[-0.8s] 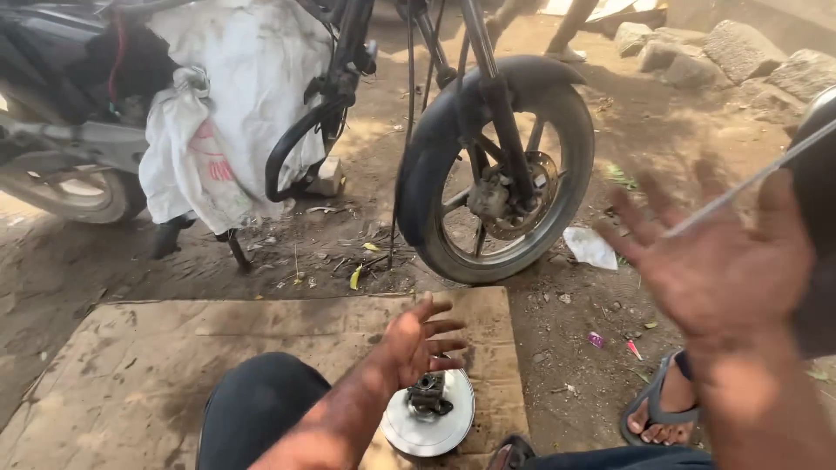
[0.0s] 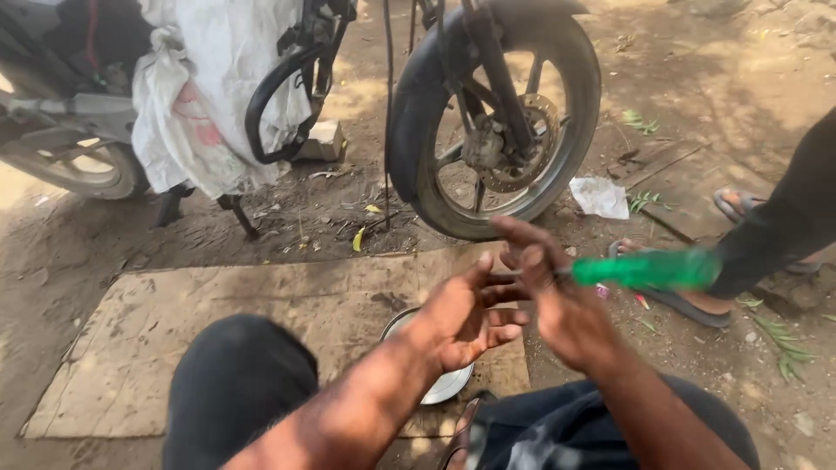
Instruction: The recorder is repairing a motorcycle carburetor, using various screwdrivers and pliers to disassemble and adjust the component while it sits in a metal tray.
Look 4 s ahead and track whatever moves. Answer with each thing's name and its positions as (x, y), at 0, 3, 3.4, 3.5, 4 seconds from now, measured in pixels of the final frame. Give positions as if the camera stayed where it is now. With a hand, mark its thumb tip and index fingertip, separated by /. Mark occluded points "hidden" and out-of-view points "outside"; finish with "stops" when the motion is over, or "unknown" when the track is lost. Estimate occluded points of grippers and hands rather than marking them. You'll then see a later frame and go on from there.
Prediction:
green-handled screwdriver: (588, 272) hidden (535, 302) (532, 289) (515, 253)
metal carburetor: hidden (442, 269) (466, 275) (479, 297) (469, 291)
left hand: (479, 254)/(504, 280) (429, 244)/(441, 259) (452, 251)/(470, 256) (462, 260)/(478, 263) (442, 245)/(462, 263)

